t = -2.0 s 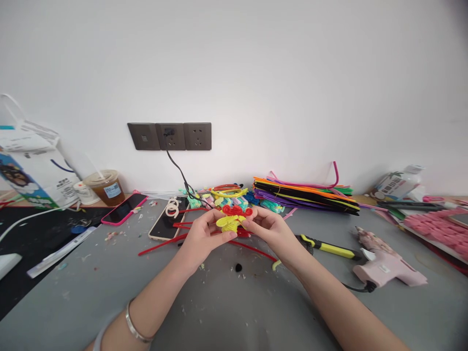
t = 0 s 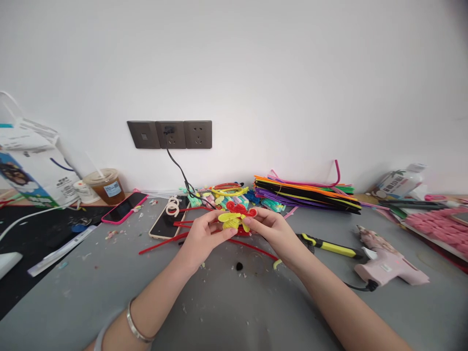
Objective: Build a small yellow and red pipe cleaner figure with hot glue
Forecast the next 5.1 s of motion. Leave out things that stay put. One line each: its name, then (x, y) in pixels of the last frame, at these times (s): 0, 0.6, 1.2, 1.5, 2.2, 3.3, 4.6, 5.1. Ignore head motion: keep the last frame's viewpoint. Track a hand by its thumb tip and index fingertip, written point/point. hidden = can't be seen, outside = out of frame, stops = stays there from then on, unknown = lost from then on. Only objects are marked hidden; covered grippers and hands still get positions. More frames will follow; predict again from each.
left hand: (240, 229)/(234, 217) (241, 231)/(233, 219) (241, 231)/(233, 219) (240, 231)/(232, 218) (243, 231)/(235, 218) (235, 217)/(239, 214) (240, 225)/(237, 221) (239, 225)/(240, 223)
right hand: (241, 217)/(241, 222) (242, 218)/(245, 224) (242, 218)/(248, 227) (242, 218)/(248, 226) (244, 216)/(252, 224) (242, 218)/(248, 226) (239, 224)/(246, 232) (238, 224)/(247, 233)

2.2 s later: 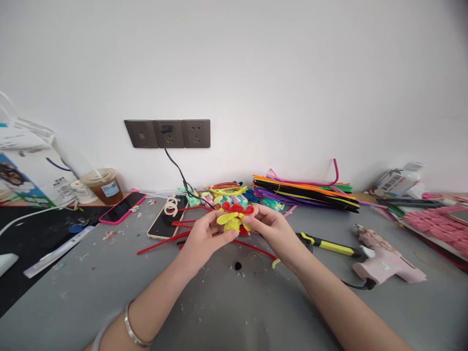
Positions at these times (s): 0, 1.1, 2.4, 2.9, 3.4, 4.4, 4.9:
yellow and red pipe cleaner figure: (233, 217) (233, 218) (233, 224) (233, 224) (233, 224) (221, 208) (234, 201)
left hand: (242, 230)/(234, 217) (234, 216)/(238, 213) (239, 224)/(236, 220) (237, 224)/(238, 222) (238, 225)/(238, 222) (227, 218)/(211, 220) (230, 224)/(239, 213)
right hand: (242, 215)/(251, 224) (241, 217)/(247, 226) (237, 224)/(244, 231) (236, 223)/(246, 232) (236, 224)/(249, 233) (238, 215)/(247, 223) (236, 219)/(236, 211)

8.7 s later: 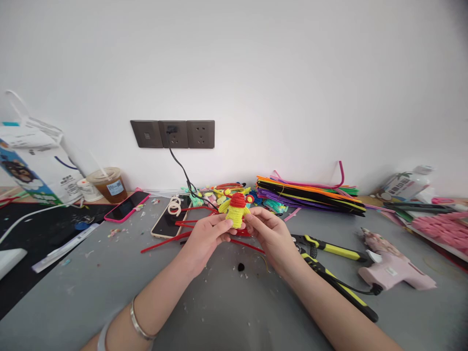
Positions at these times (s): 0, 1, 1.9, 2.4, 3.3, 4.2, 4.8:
yellow and red pipe cleaner figure: (236, 210) (216, 196) (230, 204) (214, 193) (207, 189) (240, 214) (241, 216)
small black pom-pom: (241, 266) (241, 266) (241, 266) (241, 266) (240, 268) (249, 221) (251, 223)
left hand: (237, 218)/(243, 219) (215, 203)/(217, 206) (234, 220)/(232, 215) (217, 204)/(217, 202) (209, 198)/(212, 198) (247, 227)/(248, 220) (249, 229)/(248, 221)
right hand: (246, 214)/(245, 218) (243, 217)/(232, 220) (242, 220)/(241, 232) (273, 199)/(267, 209) (247, 270)/(237, 271) (253, 218)/(266, 220) (253, 218)/(264, 222)

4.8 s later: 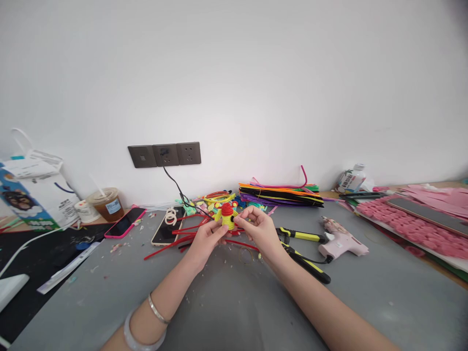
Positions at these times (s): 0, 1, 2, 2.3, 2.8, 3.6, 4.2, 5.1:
yellow and red pipe cleaner figure: (227, 216) (205, 206) (212, 215) (219, 222) (234, 201) (229, 229) (227, 235) (212, 249)
small black pom-pom: (233, 219) (222, 255) (223, 265) stops
short black pipe cleaner piece: (200, 250) (200, 250) (200, 250) (200, 250) (200, 250) (200, 250) (202, 242) (197, 207)
left hand: (232, 225)/(233, 221) (212, 213)/(208, 214) (224, 222)/(220, 217) (230, 229)/(225, 221) (218, 218)/(211, 204) (196, 206)/(199, 214) (208, 242)/(207, 247) (199, 208)/(197, 209)
right hand: (233, 216)/(244, 219) (227, 256)/(228, 254) (228, 221)/(228, 223) (225, 229)/(218, 228) (241, 206)/(240, 217) (237, 217)/(245, 230) (232, 224)/(244, 234) (217, 234)/(225, 248)

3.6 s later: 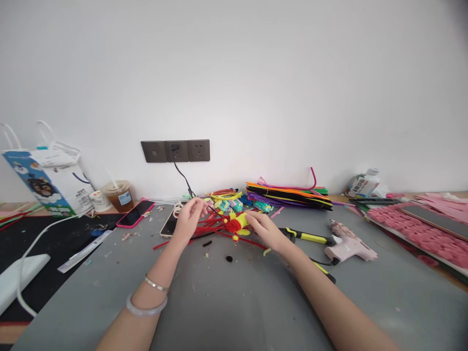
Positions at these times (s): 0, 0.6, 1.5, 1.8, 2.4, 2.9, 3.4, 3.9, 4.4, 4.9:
yellow and red pipe cleaner figure: (237, 224) (235, 230) (219, 242) (214, 249) (216, 246) (245, 218) (229, 238) (218, 248) stops
short black pipe cleaner piece: (207, 244) (210, 235) (207, 202) (207, 202) (208, 203) (209, 203) (209, 203) hidden hidden hidden
left hand: (205, 201)/(207, 209) (215, 236)/(214, 241) (208, 203)/(205, 204) (214, 209)/(213, 209) (219, 213)/(217, 213) (211, 205)/(209, 207) (212, 205)/(209, 208) (215, 207)/(212, 210) (218, 208)/(214, 212) (223, 215)/(222, 217)
right hand: (244, 214)/(252, 227) (239, 220)/(251, 231) (224, 229)/(232, 243) (219, 236)/(231, 248) (221, 234)/(236, 246) (240, 214)/(241, 229) (231, 226)/(239, 240) (225, 234)/(233, 247) (249, 226)/(251, 234) (302, 234)/(290, 233)

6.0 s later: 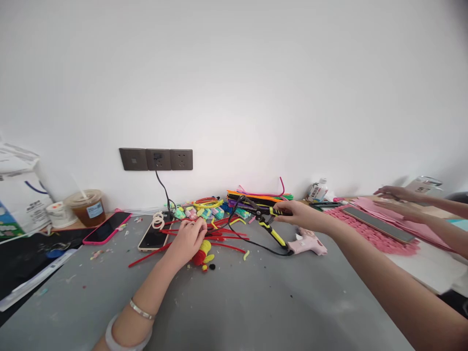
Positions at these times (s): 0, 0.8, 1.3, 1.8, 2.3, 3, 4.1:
black and yellow shears: (262, 214) (289, 169) (238, 206) (222, 220) (221, 214) (234, 207) (237, 205)
left hand: (205, 228)/(205, 234) (204, 223)/(204, 227) (211, 223)/(209, 228) (222, 231)/(216, 238) (216, 226)/(212, 231) (203, 231)/(198, 235) (212, 230)/(204, 218)
right hand: (272, 218)/(276, 220) (291, 180)/(292, 187) (233, 205)/(234, 225) (221, 226)/(216, 253) (236, 218)/(213, 241) (238, 220)/(221, 218) (240, 219)/(222, 217)

